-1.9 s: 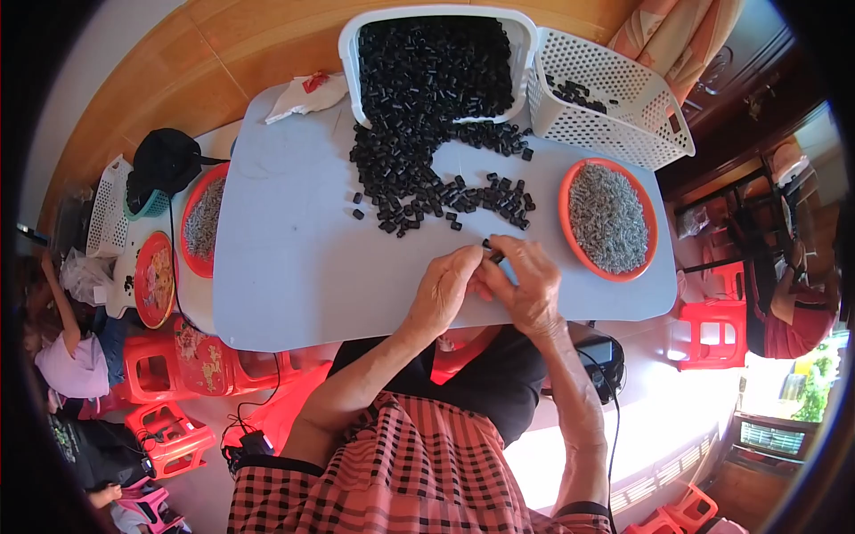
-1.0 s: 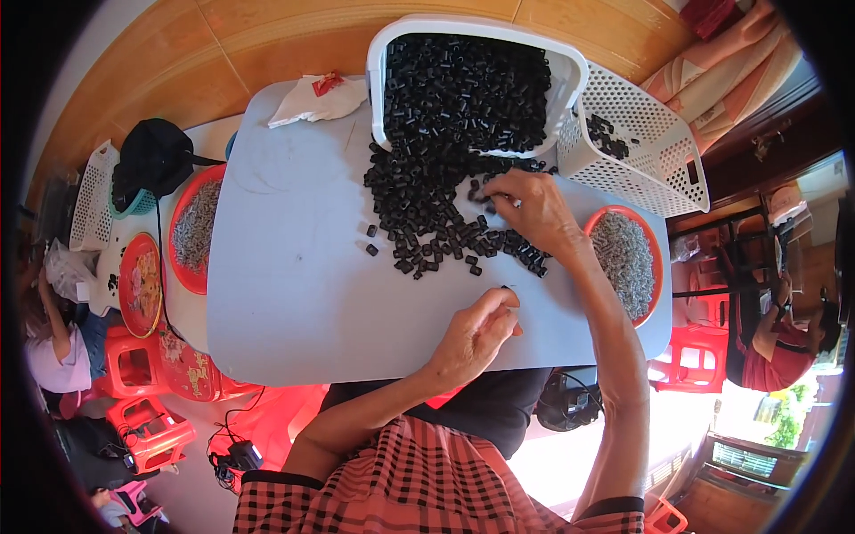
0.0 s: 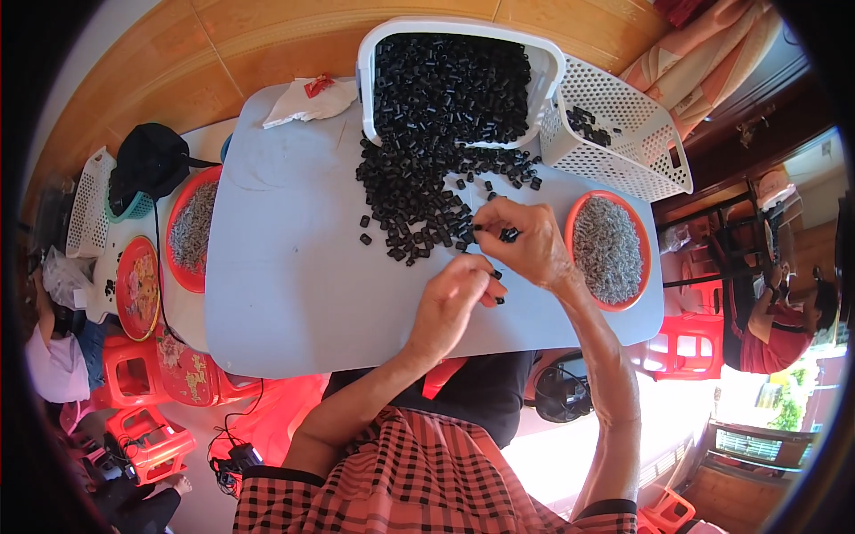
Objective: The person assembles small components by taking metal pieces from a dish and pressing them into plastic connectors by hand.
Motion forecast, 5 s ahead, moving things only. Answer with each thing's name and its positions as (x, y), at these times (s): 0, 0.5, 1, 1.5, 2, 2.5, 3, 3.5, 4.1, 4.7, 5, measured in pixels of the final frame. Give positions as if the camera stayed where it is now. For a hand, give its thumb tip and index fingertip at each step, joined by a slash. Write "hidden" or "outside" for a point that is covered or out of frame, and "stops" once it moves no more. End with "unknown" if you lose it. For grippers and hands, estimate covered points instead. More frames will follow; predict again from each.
black plastic connector: (496, 275) (496, 278) (502, 283) (504, 283) (507, 285) (506, 286) (508, 280) (503, 279) (475, 268) (478, 271) (478, 280)
black plastic connector: (477, 228) hidden hidden hidden hidden hidden hidden hidden hidden hidden (494, 274)
small metal spring: hidden hidden hidden hidden (592, 235) (586, 246) (527, 269) (508, 277) (479, 272) (484, 273) hidden
left hand: (482, 273)/(495, 272) (484, 281)/(493, 277) (495, 287)/(501, 280) (497, 286)/(503, 279) (498, 288)/(506, 280) (498, 287)/(504, 280) (496, 282)/(506, 274) (494, 279)/(503, 276) (468, 268)/(477, 268) (467, 270)/(482, 266) (469, 281)/(483, 276)
right hand: (484, 235)/(484, 224) (535, 275)/(531, 262) (584, 256)/(580, 252) (578, 263)/(577, 257) (605, 244)/(600, 239) (591, 253)/(590, 247) (537, 273)/(527, 265) (517, 283)/(515, 274) (482, 278)/(483, 279) (486, 270)/(483, 265) (501, 212)/(498, 209)

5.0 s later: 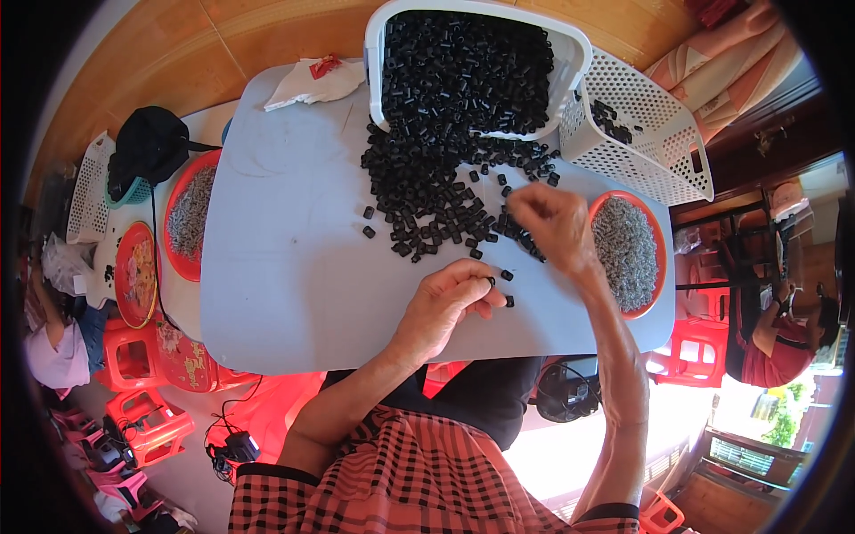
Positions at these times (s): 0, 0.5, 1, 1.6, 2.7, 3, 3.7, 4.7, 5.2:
black plastic connector: hidden (494, 167) (507, 207) (528, 283) (511, 287) (513, 286) (508, 289) (500, 289) (501, 287)
left hand: (481, 281)/(496, 277) (487, 281)/(500, 281) (476, 274)/(487, 272) (485, 284)/(495, 278) (496, 288)/(504, 285) (498, 290)/(503, 284) (499, 288)/(504, 282) (491, 292)/(494, 288) (494, 295)/(496, 284)
right hand: (518, 209)/(516, 205) (503, 171)/(500, 163) (515, 213)/(508, 201) (531, 287)/(533, 277) (519, 290)/(514, 277) (519, 292)/(517, 279) (515, 287)/(512, 278) stops

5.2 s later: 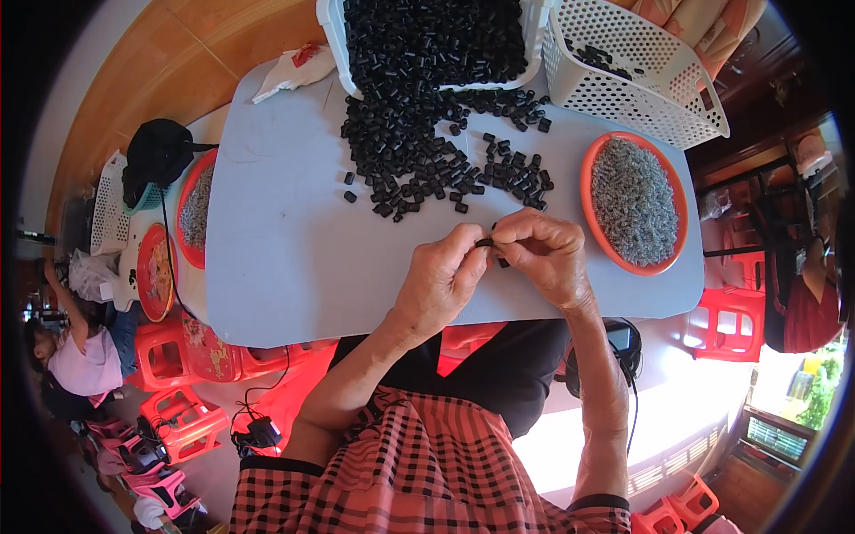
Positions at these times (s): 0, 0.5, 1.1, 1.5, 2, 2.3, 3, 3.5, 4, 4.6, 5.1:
left hand: (482, 252)/(483, 240) (481, 247)/(483, 234) (478, 243)/(479, 237) (479, 239)/(478, 229) stops

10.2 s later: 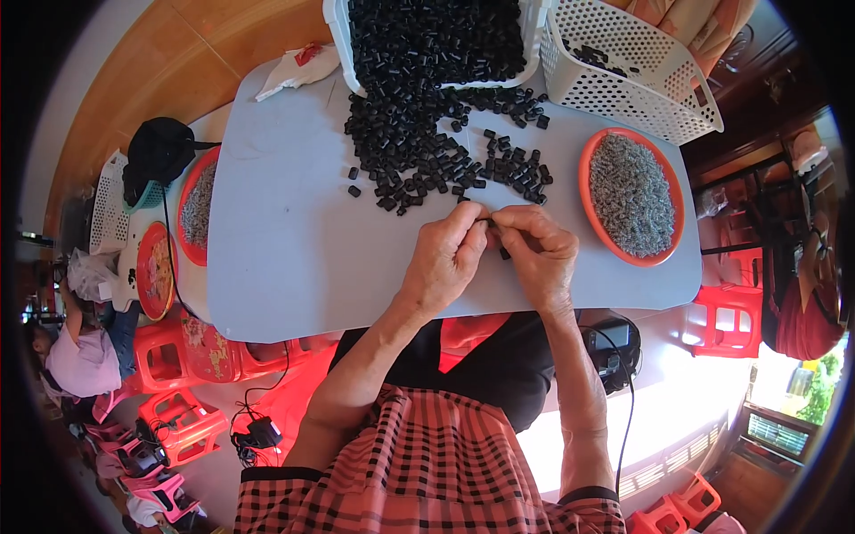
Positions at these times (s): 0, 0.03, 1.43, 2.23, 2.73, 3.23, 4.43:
black plastic connector: (490, 223) (491, 223) (490, 224) (494, 223) (492, 223) (498, 219) (522, 232)
left hand: (483, 222)/(485, 218) (483, 223)/(485, 218) (485, 229)/(482, 220) (485, 228)/(484, 221) (482, 222)/(491, 221) (479, 218)/(493, 212) (495, 228)/(504, 220)
right hand: (503, 232)/(497, 219) (503, 231)/(497, 218) (505, 231)/(499, 221) (506, 232)/(500, 221) (502, 230)/(498, 215) (502, 232)/(503, 209) (528, 238)/(522, 222)

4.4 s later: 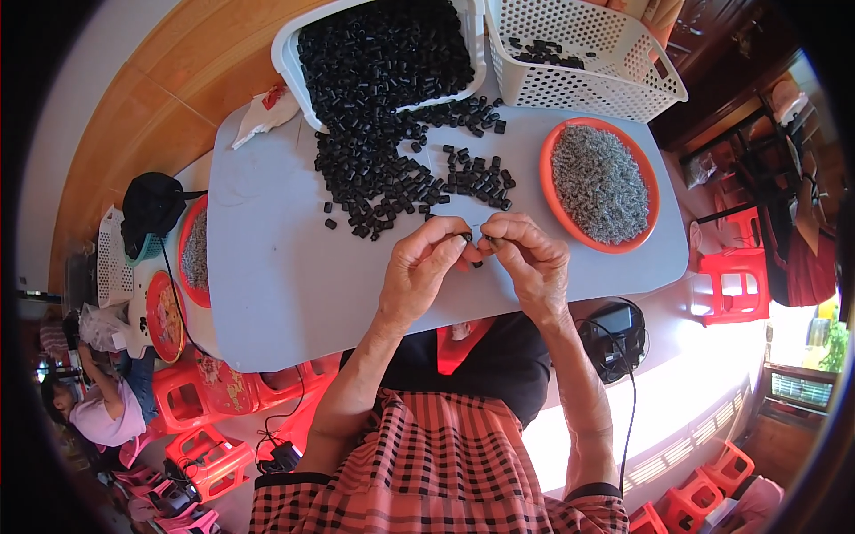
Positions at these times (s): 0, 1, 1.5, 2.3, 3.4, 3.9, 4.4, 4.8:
right hand: (496, 244)/(485, 230) (484, 245)/(475, 234) (484, 245)/(477, 234) (487, 246)/(473, 230) (486, 242)/(480, 227) (483, 243)/(486, 234) (481, 254)/(483, 226) (472, 258)/(476, 216)

